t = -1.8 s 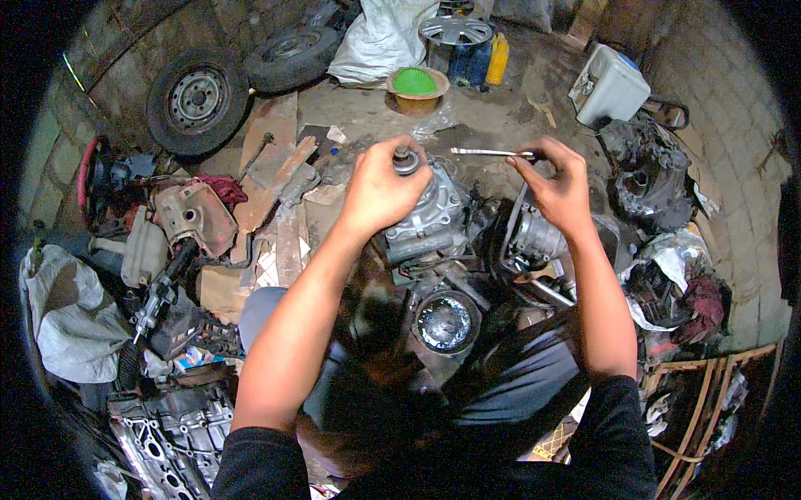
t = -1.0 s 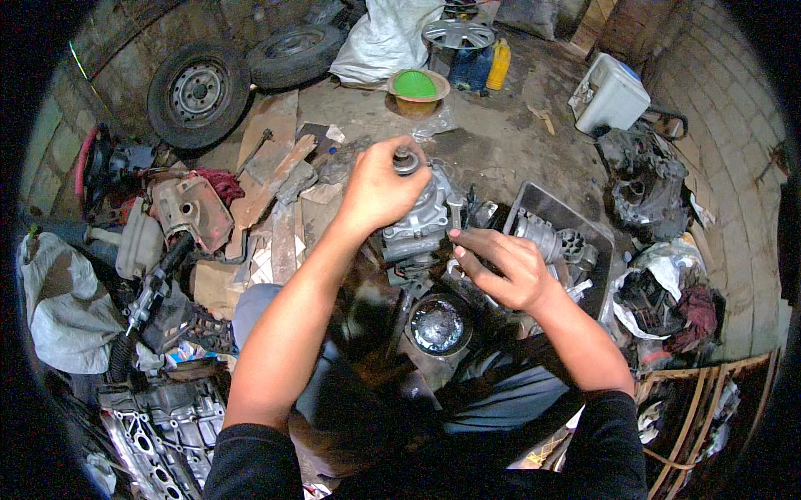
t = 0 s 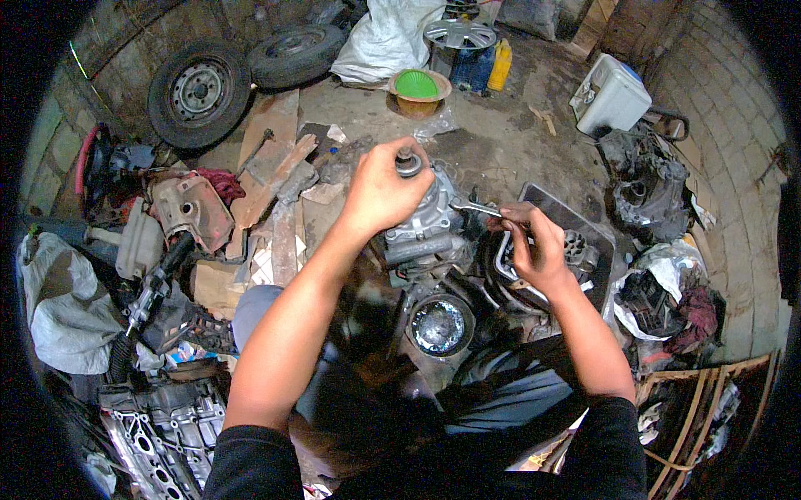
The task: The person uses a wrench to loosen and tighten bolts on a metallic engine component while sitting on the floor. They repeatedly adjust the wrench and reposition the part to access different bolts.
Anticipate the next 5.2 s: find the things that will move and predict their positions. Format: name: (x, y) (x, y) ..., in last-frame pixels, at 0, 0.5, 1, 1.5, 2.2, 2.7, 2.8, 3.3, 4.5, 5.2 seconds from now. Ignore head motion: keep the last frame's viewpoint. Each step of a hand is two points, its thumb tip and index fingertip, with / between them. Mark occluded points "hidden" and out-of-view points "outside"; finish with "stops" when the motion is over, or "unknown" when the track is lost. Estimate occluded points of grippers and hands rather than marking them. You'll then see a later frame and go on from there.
silver combination wrench: (492, 212) (477, 187) (462, 149) (515, 168) (520, 220) (495, 214) (485, 223) (453, 248) (466, 188) (477, 242)
metal compressor body with shaft: (421, 217) (420, 218) (415, 219) (414, 216) stops
left hand: (425, 170)/(421, 163) (421, 169)/(419, 165) (418, 169)/(403, 158) (415, 163)/(391, 153) (425, 164)/(412, 160) (435, 165)/(428, 149) stops
right hand: (508, 227)/(502, 215) (502, 198)/(483, 177) (486, 158)/(474, 139) (521, 177)/(523, 166) (531, 217)/(526, 212) (512, 212)/(511, 206) (502, 225)/(506, 217) (455, 274)/(446, 255) (473, 170)/(465, 168) (468, 244)/(483, 240)

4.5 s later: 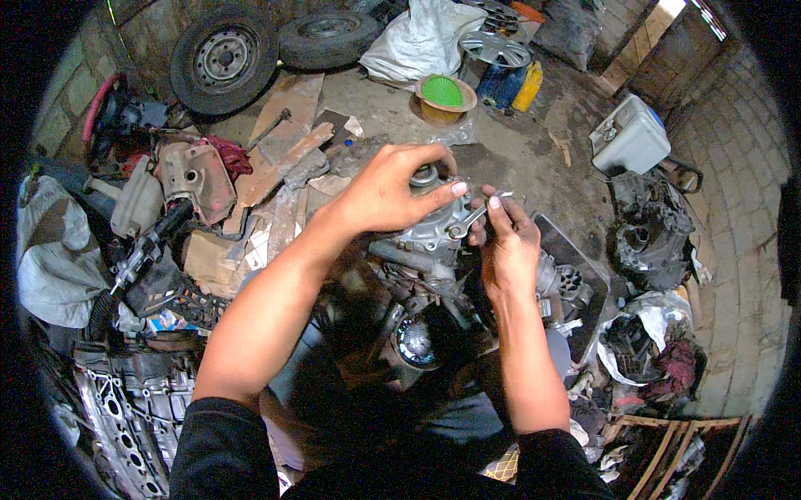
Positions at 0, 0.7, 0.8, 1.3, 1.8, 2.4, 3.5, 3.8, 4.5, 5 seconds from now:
silver combination wrench: (481, 212) (485, 274) (477, 275) (483, 264) (489, 221) (527, 190) (483, 261) (495, 226) (509, 218) (471, 272)
left hand: (459, 190)/(449, 172) (460, 190)/(449, 173) (460, 190)/(450, 171) (463, 190)/(449, 172) (450, 164)/(446, 168) (441, 148)/(450, 171) (446, 156)/(449, 174) stops
right hand: (492, 197)/(483, 191) (475, 273)/(491, 273) (468, 277)/(481, 276) (478, 268)/(491, 260) (503, 208)/(494, 202) (536, 183)/(534, 179) (478, 263)/(492, 256) (507, 214)/(515, 204) (510, 206)/(524, 202) (460, 278)/(477, 275)

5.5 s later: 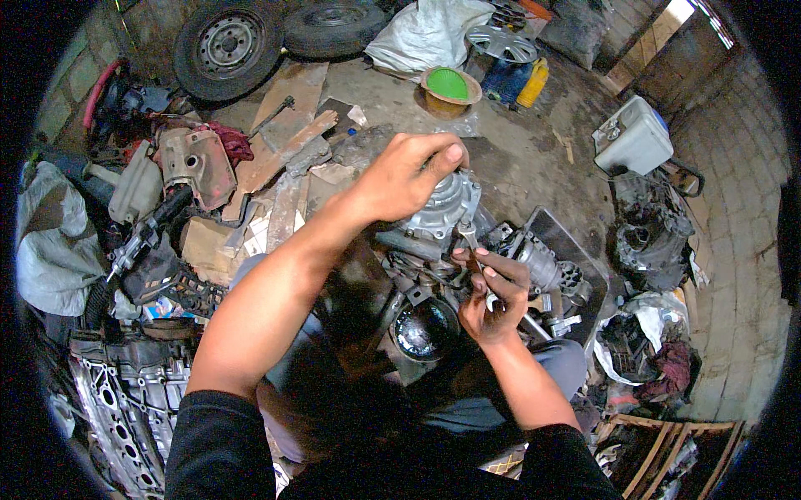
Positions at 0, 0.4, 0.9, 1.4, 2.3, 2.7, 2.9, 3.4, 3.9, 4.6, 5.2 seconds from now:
silver combination wrench: (479, 262) (498, 246) (496, 201) (494, 192) (456, 265) (455, 262) (478, 254) (492, 206) (513, 184) (529, 216) (458, 262)
metal compressor body with shaft: (431, 217) (431, 218) (432, 213) (435, 210) (432, 213) (430, 213) (429, 213) (431, 212) (436, 217) (437, 222) (446, 223)
left hand: (461, 151)/(459, 162) (461, 151)/(458, 163) (465, 149)/(459, 160) (458, 138)/(457, 158) (457, 144)/(455, 160) (457, 141)/(458, 162) (459, 141)/(459, 160) (456, 141)/(457, 161) (466, 174)/(462, 161) (459, 207)/(463, 195) (458, 182)/(465, 184)
right hand: (471, 270)/(486, 270) (514, 247)/(515, 242) (506, 180)/(506, 166) (509, 174)/(504, 169) (449, 286)/(448, 266) (449, 282)/(451, 265) (471, 259)/(474, 251) (509, 187)/(492, 194) (534, 163)/(516, 164) (539, 205)/(531, 202) (446, 279)/(451, 261)

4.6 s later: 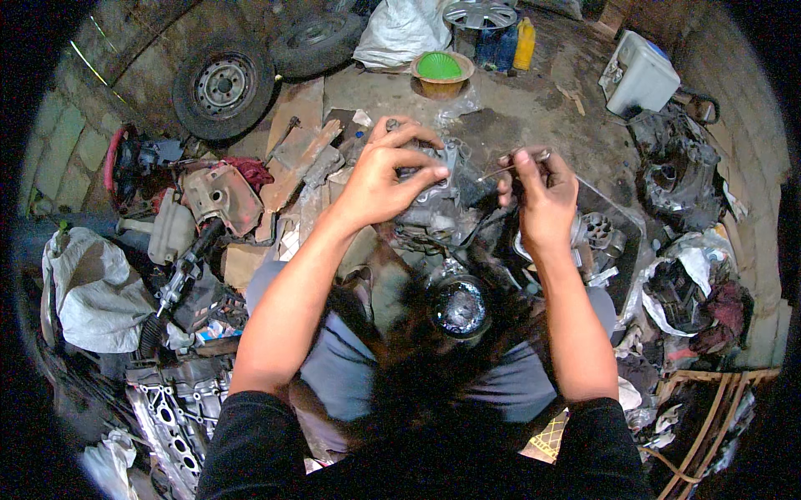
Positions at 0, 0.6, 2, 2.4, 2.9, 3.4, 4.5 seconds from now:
silver combination wrench: (513, 166) (447, 225) (463, 223) (467, 210) (468, 166) (494, 136) (485, 194)
metal compressor body with shaft: (423, 192) (424, 190) (420, 184) (420, 184) (423, 181) (420, 175) (421, 187)
left hand: (440, 174)/(442, 162) (419, 149)/(438, 151) (421, 163)/(443, 164) (420, 163)/(442, 162) (419, 152)/(440, 144) (380, 144)/(411, 101) (429, 159)/(427, 146)
right hand: (517, 152)/(514, 153) (441, 244)/(436, 225) (458, 240)/(457, 225) (461, 216)/(467, 206) (475, 142)/(472, 135) (504, 113)/(499, 106) (502, 193)/(500, 185)

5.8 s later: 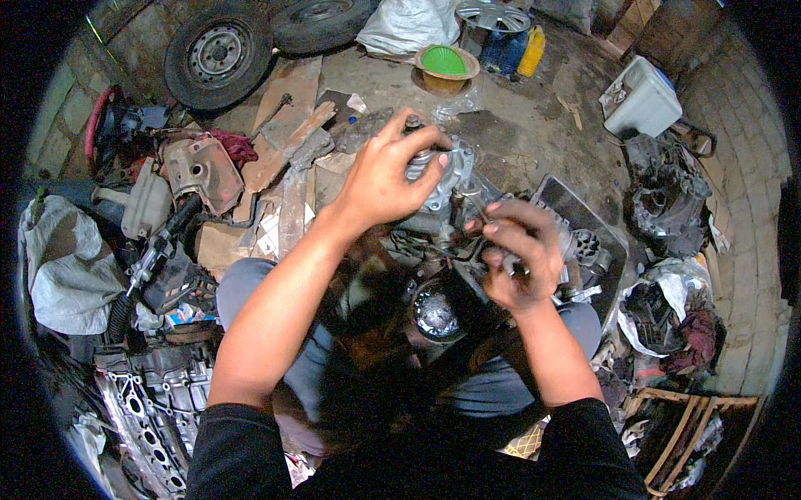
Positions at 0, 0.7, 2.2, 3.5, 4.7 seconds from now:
silver combination wrench: (496, 235) (487, 219) (489, 174) (482, 229) (499, 177)
right hand: (476, 239)/(485, 223) (486, 225)/(489, 213) (502, 150)/(494, 156) (468, 236)/(485, 227) (511, 159)/(512, 151)

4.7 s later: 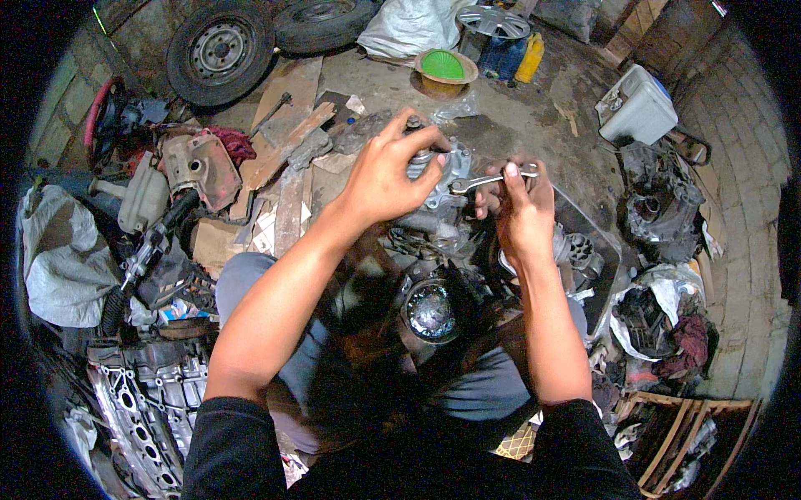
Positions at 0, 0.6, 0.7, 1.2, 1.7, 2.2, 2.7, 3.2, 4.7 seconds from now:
silver combination wrench: (494, 179) (479, 147) (492, 143) (493, 228) (478, 223) (482, 171) (511, 167) (473, 229) (470, 162)
right hand: (507, 161)/(507, 154) (495, 121)/(487, 111) (513, 125)/(503, 116) (473, 229)/(491, 220) (468, 227)/(484, 215) (499, 146)/(483, 156) (524, 156)/(518, 159) (465, 232)/(475, 226) (478, 135)/(469, 131)

